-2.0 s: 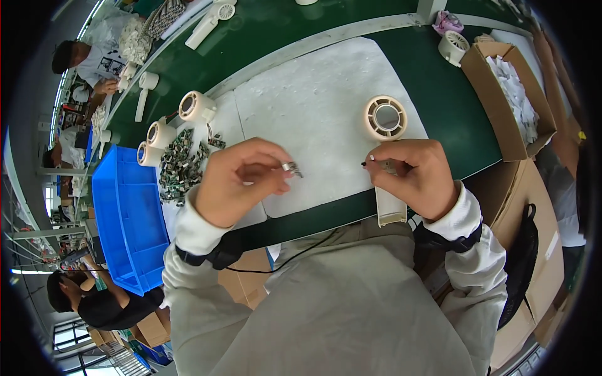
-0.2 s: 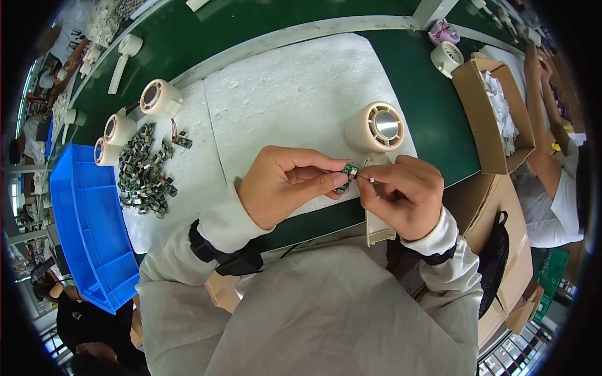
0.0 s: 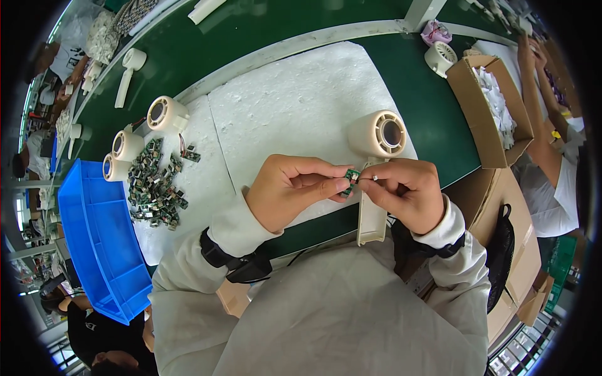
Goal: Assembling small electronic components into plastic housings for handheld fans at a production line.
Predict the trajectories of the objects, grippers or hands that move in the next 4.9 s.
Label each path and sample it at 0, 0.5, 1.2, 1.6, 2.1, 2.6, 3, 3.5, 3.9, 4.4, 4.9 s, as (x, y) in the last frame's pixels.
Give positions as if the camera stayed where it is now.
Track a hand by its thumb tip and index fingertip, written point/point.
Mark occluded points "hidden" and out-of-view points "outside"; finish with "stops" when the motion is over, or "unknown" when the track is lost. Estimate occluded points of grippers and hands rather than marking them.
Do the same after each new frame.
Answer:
cream handheld fan housing: (374, 164) (372, 165) (371, 159) (368, 158) (369, 157) (382, 156) (389, 155) (441, 158) outside outside outside
small green circuit board: (350, 180) (349, 183) (342, 170) (339, 169) (345, 177) (357, 173) (367, 165) (328, 127) hidden hidden hidden
cream handheld fan housing: (206, 8) (206, 8) (206, 8) (206, 8) (206, 8) (206, 8) (206, 8) (206, 8) (206, 8) outside (350, 7)
left hand: (337, 186)/(349, 173) (338, 191)/(349, 178) (336, 178)/(344, 162) (331, 173)/(339, 157) (336, 183)/(344, 168) (340, 185)/(355, 165) (344, 182)/(365, 164) (337, 157)/(345, 115) (312, 3)/outside outside (281, 30)/(276, 23)
right hand: (368, 186)/(365, 178) (362, 190)/(359, 179) (365, 181)/(364, 169) (362, 188)/(358, 176) (367, 185)/(366, 173) (368, 184)/(372, 175) (368, 177)/(371, 175) (385, 170)/(392, 152) (343, 195)/(348, 170) (328, 190)/(336, 175) (349, 190)/(352, 172)

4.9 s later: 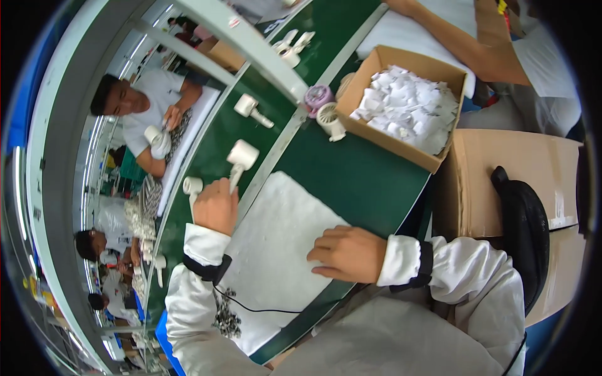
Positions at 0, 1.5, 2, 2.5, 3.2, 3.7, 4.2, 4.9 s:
cream handheld fan housing: (239, 166) (340, 238) (343, 245) (341, 241) (332, 256) (337, 257) stops
small green circuit board: hidden hidden hidden hidden hidden (281, 274) (312, 271) (314, 273)
left hand: (233, 193)/(225, 193) (327, 273)/(319, 271) (239, 272)/(230, 275) (240, 275)/(233, 278) (239, 281)/(230, 283) (275, 284)/(270, 273) (309, 283)/(310, 264) (308, 284)/(307, 267)
right hand: (317, 276)/(315, 262) (337, 264)/(334, 257) (329, 262)/(328, 259) (330, 261)/(327, 256) (320, 271)/(317, 267) (323, 271)/(321, 267) stops

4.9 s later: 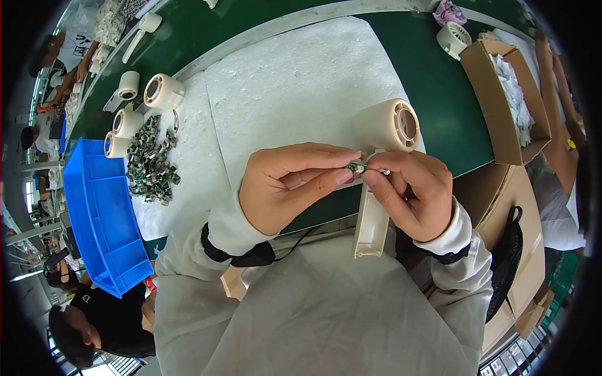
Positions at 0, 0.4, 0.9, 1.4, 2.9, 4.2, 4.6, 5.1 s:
cream handheld fan housing: (380, 167) (379, 166) (378, 166) (376, 163) (380, 159) (402, 164) (410, 154) (404, 129)
small green circuit board: (356, 168) (356, 172) (356, 172) (353, 169) (352, 159) (410, 178) (420, 162) (414, 110)
left hand: (337, 179)/(357, 156) (335, 181)/(357, 163) (336, 186)/(355, 166) (331, 182)/(348, 160) (336, 165)/(350, 141) (339, 181)/(361, 160) (341, 173)/(366, 147) (356, 137)/(357, 97)
right hand: (370, 176)/(370, 169) (367, 180)/(369, 172) (365, 182)/(367, 172) (362, 179)/(367, 169) (373, 180)/(372, 166) (372, 183)/(376, 175) (375, 175)/(380, 166) (400, 161)/(408, 140)

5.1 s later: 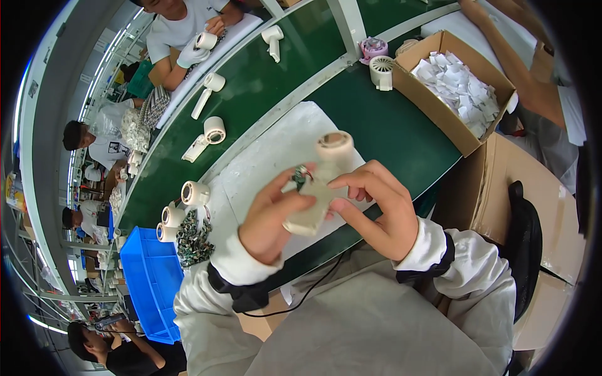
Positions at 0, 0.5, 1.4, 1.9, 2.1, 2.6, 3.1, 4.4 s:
cream handheld fan housing: (320, 184) (295, 49) (295, 49) (295, 49) (295, 49) (295, 49) (295, 49) hidden
small green circuit board: (300, 176) (284, 36) (284, 36) (284, 36) (284, 36) hidden hidden hidden
cream handheld fan housing: (207, 93) (207, 93) (217, 79) (221, 105) (218, 107) (225, 99) (278, 158) (270, 211)
cream handheld fan housing: (205, 138) (205, 138) (205, 138) (230, 118) (229, 120) (238, 108) (296, 198) (329, 191)
left hand: (310, 198)/(315, 168) (245, 91)/(243, 91) (220, 97)/(207, 98) (213, 113)/(209, 117) (216, 115)/(212, 121) (216, 107)/(213, 116) (255, 172)/(259, 180) (292, 216)/(278, 222)
right hand: (343, 204)/(339, 188) (330, 224)/(325, 211) (341, 220)/(339, 211) (335, 224)/(336, 221) (332, 223)/(334, 220) (329, 224)/(335, 222) (331, 228)/(332, 220) (353, 185)/(356, 175)

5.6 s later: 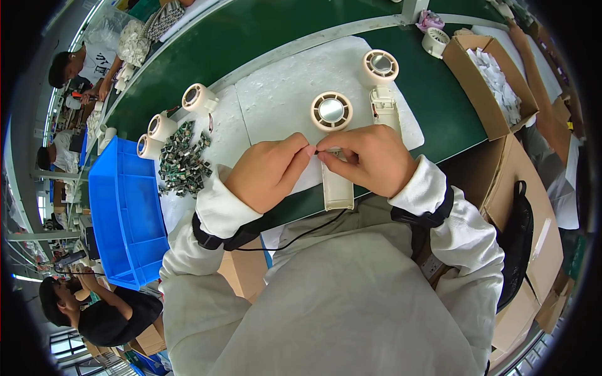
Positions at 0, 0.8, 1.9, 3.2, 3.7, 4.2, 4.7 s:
cream handheld fan housing: (334, 146) (346, 144) (370, 123) (360, 131) (360, 134) (349, 131) (353, 134)
small green circuit board: hidden hidden (299, 170) (341, 147) (342, 145) (339, 136) (343, 142)
left hand: (307, 156)/(302, 156) (210, 142)/(204, 134) (284, 180)/(301, 163) (326, 159)/(339, 139) (328, 159)/(341, 136) (326, 149)/(335, 125) (333, 150)/(340, 137)
right hand: (330, 159)/(324, 149) (340, 158)/(340, 151) (365, 142)/(359, 133) (359, 156)/(354, 145) (355, 158)/(354, 148) (352, 150)/(353, 138) (357, 171)/(342, 159)

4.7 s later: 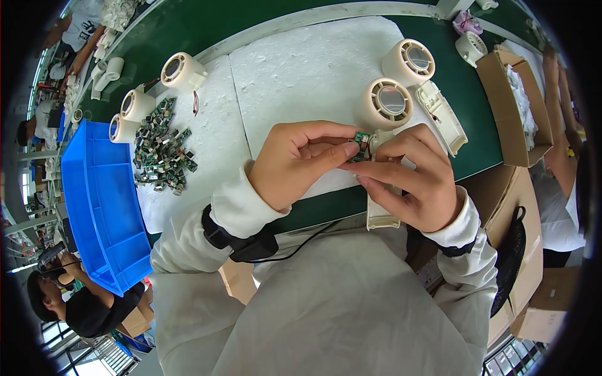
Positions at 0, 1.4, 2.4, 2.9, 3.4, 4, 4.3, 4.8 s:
cream handheld fan housing: (385, 146) (389, 143) (426, 154) (388, 102) outside stops
cream handheld fan housing: (427, 92) (427, 92) (427, 92) (427, 92) (399, 92) (396, 129) (393, 143) (397, 148)
small green circuit board: (361, 144) (363, 148) (375, 139) (319, 82) hidden hidden hidden hidden
left hand: (349, 153)/(357, 136) (346, 159)/(362, 140) (353, 156)/(372, 132) (330, 115)/(324, 70) (365, 68)/(353, 60) (367, 148)/(352, 141) (354, 160)/(347, 150) (275, 139)/(258, 126)
right hand: (373, 180)/(361, 167) (384, 162)/(383, 149) (381, 157)/(383, 149) (409, 137)/(422, 107) (394, 127)/(407, 94) (393, 147)/(390, 126) (388, 159)/(386, 143) (387, 162)/(385, 151)

